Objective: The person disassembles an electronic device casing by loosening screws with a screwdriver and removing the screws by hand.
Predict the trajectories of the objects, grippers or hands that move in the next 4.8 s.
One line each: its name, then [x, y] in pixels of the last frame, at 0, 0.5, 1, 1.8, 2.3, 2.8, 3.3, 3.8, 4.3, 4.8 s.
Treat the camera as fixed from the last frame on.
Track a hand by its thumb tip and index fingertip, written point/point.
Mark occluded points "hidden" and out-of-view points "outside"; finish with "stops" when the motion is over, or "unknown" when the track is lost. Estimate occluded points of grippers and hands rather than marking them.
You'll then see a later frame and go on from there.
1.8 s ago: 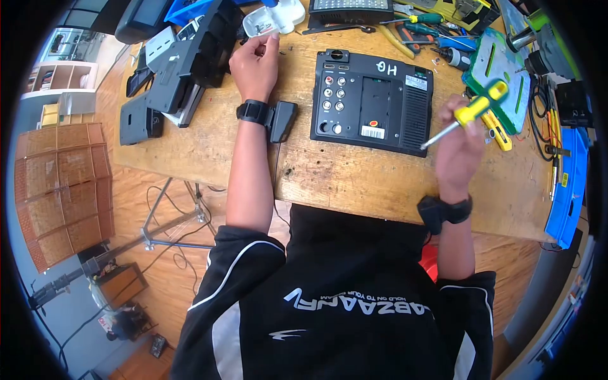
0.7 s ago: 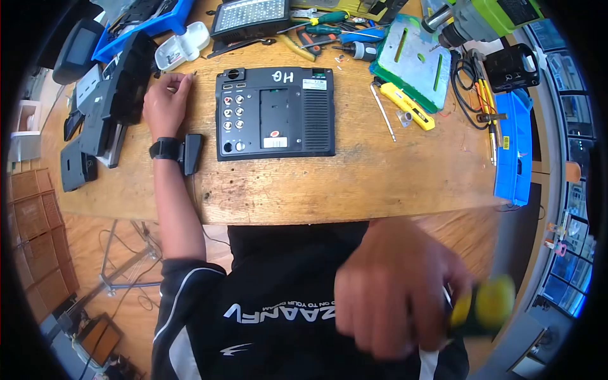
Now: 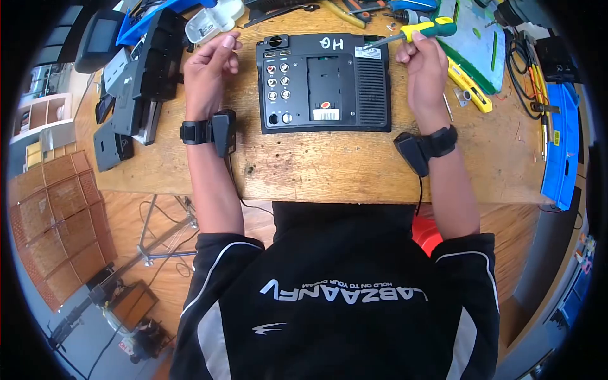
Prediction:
yellow and green screwdriver: [413, 32] [409, 33] [412, 30] [413, 28] [411, 29] [409, 29] [410, 30] [420, 30] [353, 74] [353, 77]
small silver screw: hidden hidden hidden [320, 111] [317, 109] [310, 107] [309, 104] [309, 104] [309, 104] hidden
left hand: [230, 40]/[236, 38] [267, 64]/[269, 66] [282, 83]/[287, 72] [300, 120]/[306, 105] [296, 122]/[305, 106] [297, 125]/[302, 105] [294, 131]/[302, 104] [300, 127]/[306, 41] [290, 67]/[300, 49] [319, 94]/[325, 86]
right hand: [414, 34]/[410, 40] [413, 34]/[406, 40] [414, 33]/[412, 41] [410, 27]/[410, 40] [409, 28]/[405, 36] [413, 33]/[412, 43] [415, 34]/[409, 41] [422, 35]/[415, 38] [340, 92]/[344, 68] [339, 94]/[346, 69]

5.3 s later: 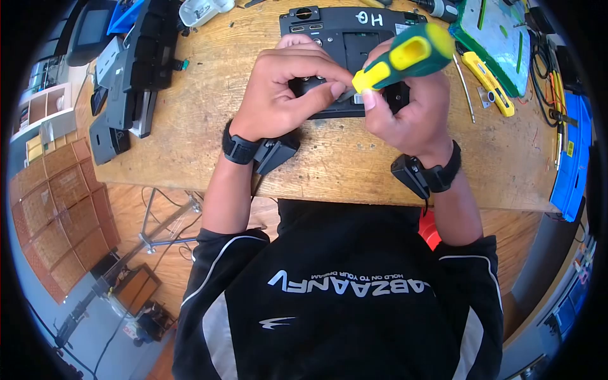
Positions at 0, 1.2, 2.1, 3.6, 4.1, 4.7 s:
yellow and green screwdriver: [374, 75] [370, 80] [349, 92] [342, 69] [347, 78] [348, 67]
left hand: [338, 86]/[348, 83] [330, 92]/[342, 85] [335, 106]/[339, 87] [336, 98]/[333, 76] [334, 101]/[332, 79] [340, 104]/[339, 79]
right hand: [356, 94]/[363, 62] [354, 98]/[360, 62] [335, 108]/[350, 77] [348, 93]/[345, 65] [340, 98]/[338, 55] [352, 94]/[344, 58]

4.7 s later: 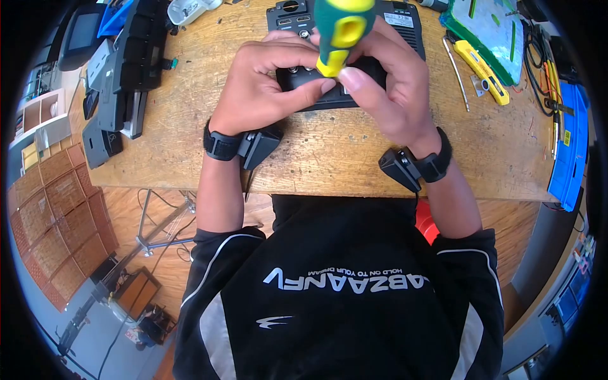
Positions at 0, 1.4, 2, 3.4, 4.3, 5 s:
yellow and green screwdriver: [334, 55] [325, 61] [338, 61] [411, 6] [408, 15] [408, 7]
left hand: [329, 94]/[327, 69] [323, 93]/[322, 73] [318, 86]/[312, 65] [205, 16]/[201, 19] [374, 40]/[373, 31] [371, 47]/[377, 36]
right hand: [339, 82]/[330, 46] [332, 93]/[327, 52] [330, 89]/[335, 58] [412, 11]/[391, 8] [414, 6]/[403, 18] [410, 4]/[392, 10]

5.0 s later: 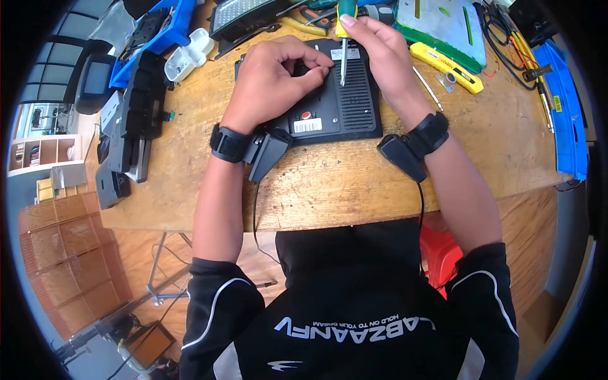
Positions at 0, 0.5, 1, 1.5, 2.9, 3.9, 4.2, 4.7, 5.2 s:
yellow and green screwdriver: [345, 25] [350, 18] [343, 18] [333, 22] [314, 46] hidden hidden hidden hidden
left hand: [321, 72]/[326, 61] [325, 69]/[322, 58] [315, 71]/[320, 57] [315, 68]/[318, 57] [283, 32]/[295, 32] [318, 41]/[315, 25] [312, 37]/[309, 24] [309, 37]/[306, 24] [313, 39]/[311, 23]
right hand: [343, 21]/[334, 33] [351, 14]/[343, 27] [342, 19]/[337, 23] [329, 25]/[330, 22] [310, 51]/[315, 38] [319, 48]/[323, 42] stops

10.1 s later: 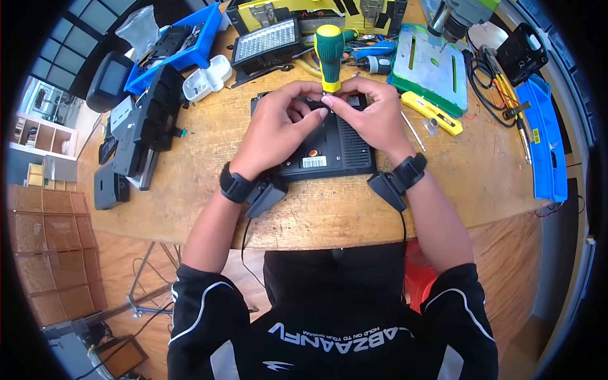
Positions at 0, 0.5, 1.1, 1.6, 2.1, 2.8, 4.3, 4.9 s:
left hand: [323, 115]/[320, 92] [332, 111]/[330, 102] [333, 106]/[332, 100] [332, 103]/[334, 96] [335, 107]/[332, 101] [335, 110]/[333, 100] [325, 105]/[323, 95] [326, 106]/[323, 97]
right hand: [327, 102]/[334, 95] [325, 100]/[337, 79] [331, 92]/[333, 73] [337, 85]/[331, 72] [335, 88]/[335, 67] [334, 90]/[338, 69] [324, 95]/[334, 76] [326, 97]/[331, 77]

